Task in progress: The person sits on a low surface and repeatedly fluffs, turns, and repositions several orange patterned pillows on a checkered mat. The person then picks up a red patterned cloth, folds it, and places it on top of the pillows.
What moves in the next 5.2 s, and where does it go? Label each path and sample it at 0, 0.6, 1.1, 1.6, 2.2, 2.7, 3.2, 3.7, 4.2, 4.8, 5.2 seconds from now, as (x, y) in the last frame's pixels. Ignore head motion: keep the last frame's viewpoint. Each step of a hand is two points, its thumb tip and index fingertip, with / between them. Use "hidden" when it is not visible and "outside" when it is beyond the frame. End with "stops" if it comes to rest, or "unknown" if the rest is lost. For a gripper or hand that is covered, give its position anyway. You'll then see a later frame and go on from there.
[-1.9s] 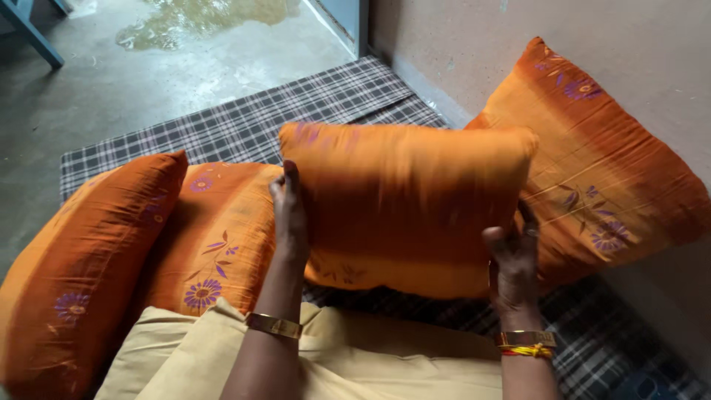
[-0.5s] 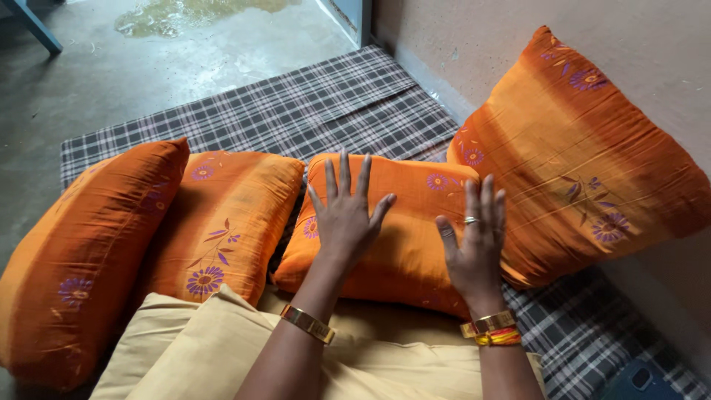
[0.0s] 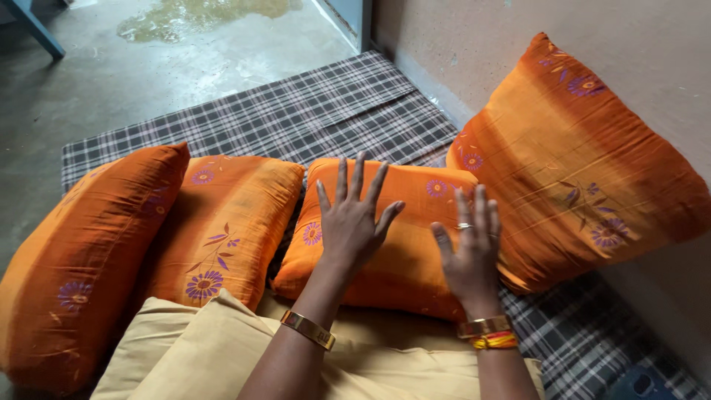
orange striped floral pillow: (391, 236) (400, 228) (412, 211) (405, 239) (380, 252) (380, 261) (371, 265) (371, 265) (392, 248) (395, 188) (334, 91)
left hand: (400, 206)/(381, 164) (337, 170)/(328, 179) (290, 171)/(330, 167) (336, 170)/(318, 196) (412, 206)/(392, 165) (348, 205)/(308, 159) (296, 192)/(250, 155) (286, 183)/(242, 148) (320, 216)/(304, 224) (232, 158)/(275, 134) (280, 157)/(297, 128)
right hand: (434, 228)/(462, 193) (460, 227)/(467, 206) (535, 224)/(504, 199) (492, 207)/(485, 231) (431, 229)/(457, 191) (438, 243)/(458, 209) (364, 167)/(371, 162) (325, 202)/(335, 183) (483, 212)/(499, 215) (476, 218)/(467, 202) (424, 164)/(410, 156)

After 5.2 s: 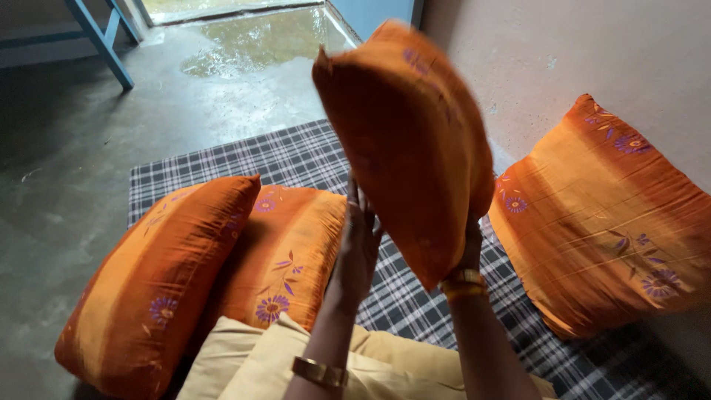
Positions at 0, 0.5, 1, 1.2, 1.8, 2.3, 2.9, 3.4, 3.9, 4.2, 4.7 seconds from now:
orange striped floral pillow: (409, 150) (448, 114) (431, 144) (439, 147) stops
orange striped floral pillow: (602, 220) (602, 220) (602, 220) (602, 220) (555, 205) (548, 211) (428, 318) (427, 327) (439, 316) (488, 229) (474, 261)
left hand: (348, 206)/(356, 177) (376, 217)/(372, 200) (396, 220)/(365, 206) (398, 223)/(366, 207) (378, 224)/(341, 210) (387, 239)/(358, 232) (392, 278)/(373, 250) (432, 306)/(415, 268) (402, 263)/(359, 244) (394, 247)/(352, 205) (373, 229)/(354, 201)
right hand: (464, 213)/(449, 204) (479, 158)/(475, 144) (452, 153)/(494, 141) (405, 177)/(423, 143) (582, 161)/(633, 144) (584, 202)/(622, 202) (473, 300)/(497, 280) (431, 328)/(429, 295) (491, 290)/(500, 282) (531, 290)/(586, 245) (598, 288)/(603, 253)

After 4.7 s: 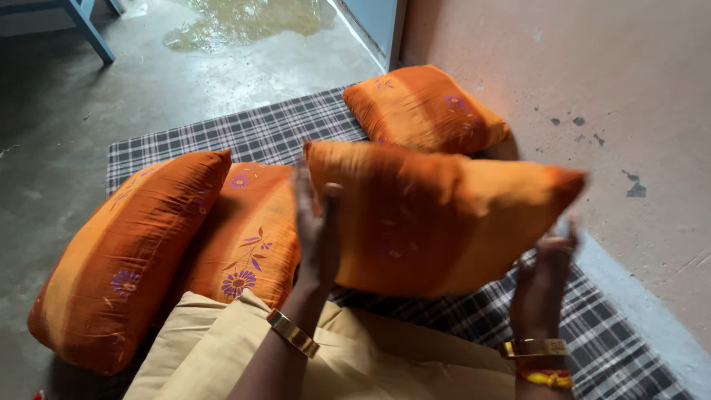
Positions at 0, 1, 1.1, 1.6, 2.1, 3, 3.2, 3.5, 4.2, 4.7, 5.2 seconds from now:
orange striped floral pillow: (428, 220) (422, 261) (425, 264) (423, 261) (438, 260) (417, 264) (420, 267) (425, 267) (424, 267) (445, 258) (453, 268)
left hand: (333, 189)/(322, 166) (433, 238)/(373, 182) (432, 241)/(377, 195) (425, 236)/(393, 191) (424, 235)/(392, 197) (393, 212)/(386, 174) (393, 213)/(382, 165) (398, 222)/(389, 192) (393, 223)/(386, 198) (330, 195)/(350, 194) (440, 267)/(433, 216)
right hand: (542, 246)/(552, 216) (562, 253)/(548, 241) (544, 255)/(550, 235) (443, 248)/(463, 225) (498, 248)/(524, 228) (438, 257)/(444, 232) (443, 256)/(449, 234) (485, 260)/(509, 227) (462, 244)/(504, 217) (526, 262)/(524, 243) (456, 260)/(476, 218)

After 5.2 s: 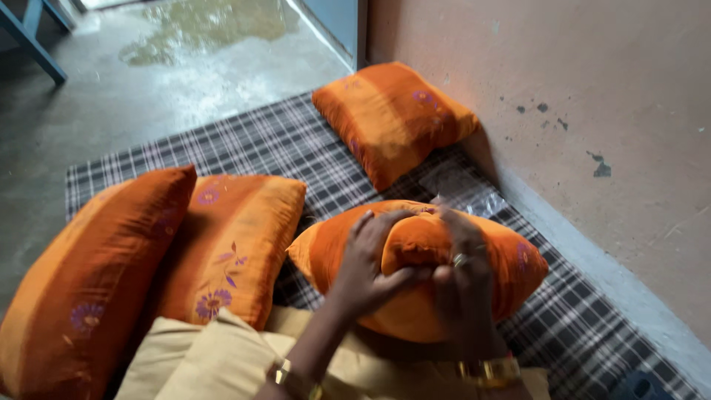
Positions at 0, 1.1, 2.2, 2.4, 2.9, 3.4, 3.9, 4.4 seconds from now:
left hand: (414, 267)/(403, 215) (319, 212)/(329, 205) (427, 251)/(394, 212) (433, 247)/(388, 193) (410, 238)/(362, 192) (419, 259)/(388, 213) (416, 261)/(388, 216) (416, 263)/(392, 220)
right hand: (426, 259)/(443, 213) (435, 252)/(461, 204) (446, 248)/(459, 219) (448, 248)/(464, 218) (449, 248)/(466, 222) (434, 251)/(456, 207) (443, 241)/(467, 205) (448, 235)/(473, 209)

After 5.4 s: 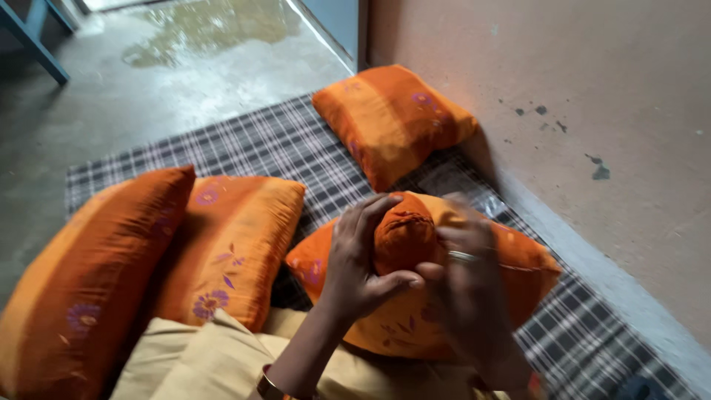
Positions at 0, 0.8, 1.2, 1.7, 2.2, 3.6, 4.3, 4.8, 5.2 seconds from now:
orange striped floral pillow: (417, 278) (416, 274) (416, 266) (399, 268) (424, 269) (411, 262) (386, 267) (385, 262) (375, 262)
left hand: (428, 283)/(392, 200) (384, 234)/(367, 211) (362, 218)/(354, 205) (357, 218)/(353, 211) (359, 211)/(361, 184) (383, 236)/(388, 198) (370, 235)/(371, 199) (355, 228)/(354, 195) (339, 222)/(336, 193)
right hand: (418, 260)/(440, 222) (432, 243)/(429, 198) (438, 239)/(461, 200) (466, 236)/(461, 208) (547, 225)/(531, 238) (467, 243)/(482, 214) (428, 261)/(452, 223) (483, 235)/(495, 219) (439, 247)/(438, 218)

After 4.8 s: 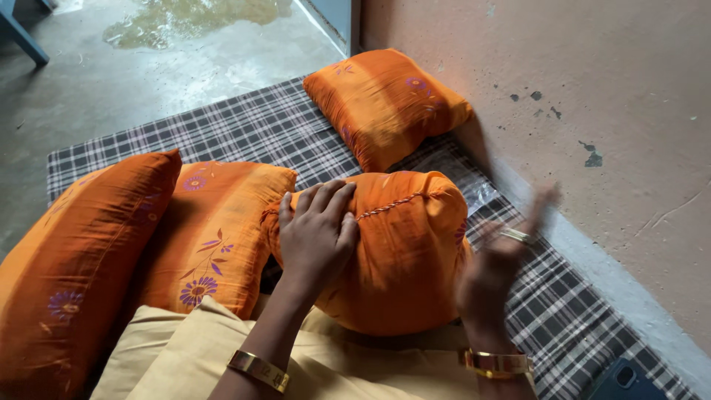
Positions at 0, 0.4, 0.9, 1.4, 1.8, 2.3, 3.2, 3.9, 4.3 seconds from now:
orange striped floral pillow: (378, 251) (368, 251) (359, 242) (363, 240) (364, 238) (401, 242) (407, 251) (392, 257) (400, 258)
left hand: (349, 217)/(348, 183) (332, 211)/(330, 182) (305, 209)/(302, 191) (305, 207)/(300, 190) (306, 208)/(300, 191) (314, 212)/(314, 205) (339, 203)/(335, 186) (320, 204)/(327, 201) (319, 204)/(326, 199)
right hand: (476, 225)/(489, 209) (432, 236)/(432, 207) (435, 240)/(489, 196) (431, 230)/(470, 181) (452, 222)/(499, 183) (506, 220)/(512, 200) (454, 231)/(474, 199) (454, 226)/(468, 211) (460, 228)/(481, 196)

